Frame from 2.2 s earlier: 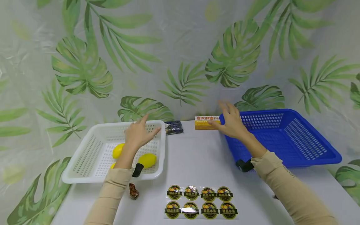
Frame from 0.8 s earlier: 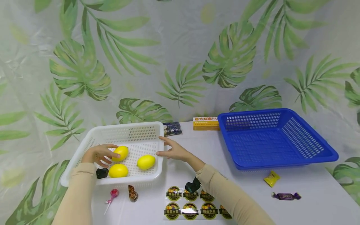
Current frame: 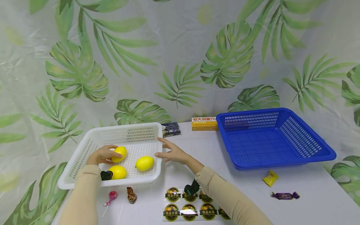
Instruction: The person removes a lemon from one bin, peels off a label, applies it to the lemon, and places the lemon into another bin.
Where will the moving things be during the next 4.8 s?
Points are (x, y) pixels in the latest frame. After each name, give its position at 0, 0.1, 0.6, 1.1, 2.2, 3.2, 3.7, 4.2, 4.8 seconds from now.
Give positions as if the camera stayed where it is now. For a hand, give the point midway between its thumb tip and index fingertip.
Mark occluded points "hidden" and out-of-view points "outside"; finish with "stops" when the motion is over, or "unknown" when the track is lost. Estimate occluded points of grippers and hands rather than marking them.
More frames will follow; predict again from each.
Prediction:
yellow lemon: (119, 154) (119, 154) (122, 146) (141, 135) (198, 155) stops
left hand: (124, 152) (124, 152) (126, 143) (146, 134) (202, 154) (202, 153) (201, 151) (202, 153) (193, 160)
right hand: (160, 145) (160, 145) (165, 144) (186, 145) (210, 180) (209, 193) stops

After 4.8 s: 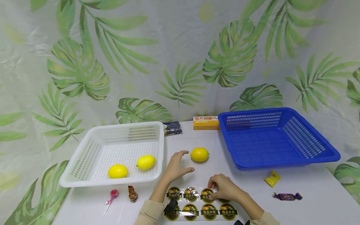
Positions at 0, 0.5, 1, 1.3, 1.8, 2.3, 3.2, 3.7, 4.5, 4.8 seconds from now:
yellow lemon: (200, 154) (200, 154) (200, 154) (200, 154) (200, 154) (200, 154) (199, 154) (196, 148) (194, 146) (192, 145)
round black and gold sticker: (174, 194) (174, 194) (174, 194) (175, 194) (177, 193) (185, 181) (189, 162) (192, 148) (194, 145) (194, 145)
left hand: (194, 160) (183, 191) (180, 194) (179, 193) (180, 187) (186, 175) (187, 157) (190, 143) (194, 139) (193, 139)
right hand: (211, 194) (208, 192) (196, 192) (196, 192) (196, 187) (203, 150) (199, 153) (195, 149) (193, 145) (193, 145)

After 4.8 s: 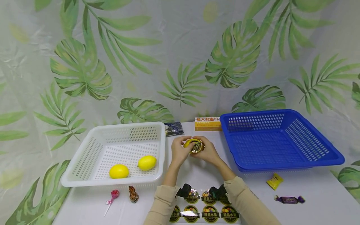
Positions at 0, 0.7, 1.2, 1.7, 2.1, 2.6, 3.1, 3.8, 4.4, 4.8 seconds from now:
left hand: (195, 140) (197, 141) (198, 143) (196, 142) (195, 142) (190, 142) (194, 141) (199, 147) (199, 149) (197, 145)

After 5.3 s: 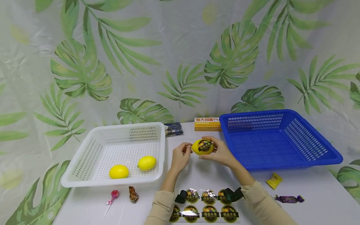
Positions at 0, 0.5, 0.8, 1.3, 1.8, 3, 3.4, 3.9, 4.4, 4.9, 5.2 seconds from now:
yellow lemon: (202, 147) (218, 140) (231, 131) (244, 120) (244, 119) (235, 131) stops
round black and gold sticker: (205, 146) (220, 138) (234, 129) (248, 118) (247, 117) (236, 129) stops
left hand: (194, 145) (208, 145) (218, 143) (229, 140) (235, 142) (233, 141) (233, 141) (234, 141) (229, 140) (190, 134) (161, 132)
right hand: (203, 146) (217, 140) (230, 131) (244, 119) (243, 120) (237, 132) (237, 133) (241, 134) (246, 127) (225, 121) (204, 127)

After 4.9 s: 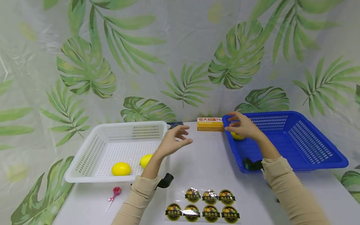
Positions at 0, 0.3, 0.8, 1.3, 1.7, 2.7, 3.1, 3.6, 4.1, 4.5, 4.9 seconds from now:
yellow lemon: (147, 161) (147, 161) (147, 161) (147, 161) (147, 161) (149, 144) (168, 145) (198, 160) (201, 167) stops
left hand: (193, 134) (163, 131) (138, 136) (139, 142) (153, 153) (155, 142) (174, 145) (202, 160) (203, 167) stops
right hand: (228, 122) (207, 127) (177, 137) (165, 144) (165, 144) (176, 147) (189, 152) (205, 158) (215, 168) (217, 184) (216, 197)

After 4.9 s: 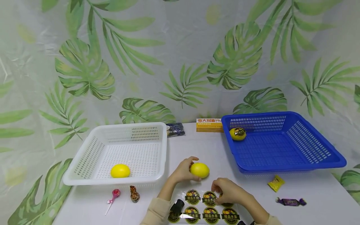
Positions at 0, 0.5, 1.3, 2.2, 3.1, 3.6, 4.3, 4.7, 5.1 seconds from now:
yellow lemon: (200, 171) (200, 170) (200, 170) (200, 170) (200, 148) (198, 144) (196, 145) (197, 146) (196, 148)
round black and gold sticker: (193, 197) (193, 197) (193, 198) (194, 171) (196, 148) (198, 144) (197, 146) (198, 147) (199, 149)
left hand: (202, 168) (193, 181) (191, 195) (191, 172) (193, 144) (195, 139) (198, 144) (199, 145) (195, 144)
right hand: (216, 198) (216, 197) (221, 197) (211, 170) (201, 149) (198, 144) (198, 146) stops

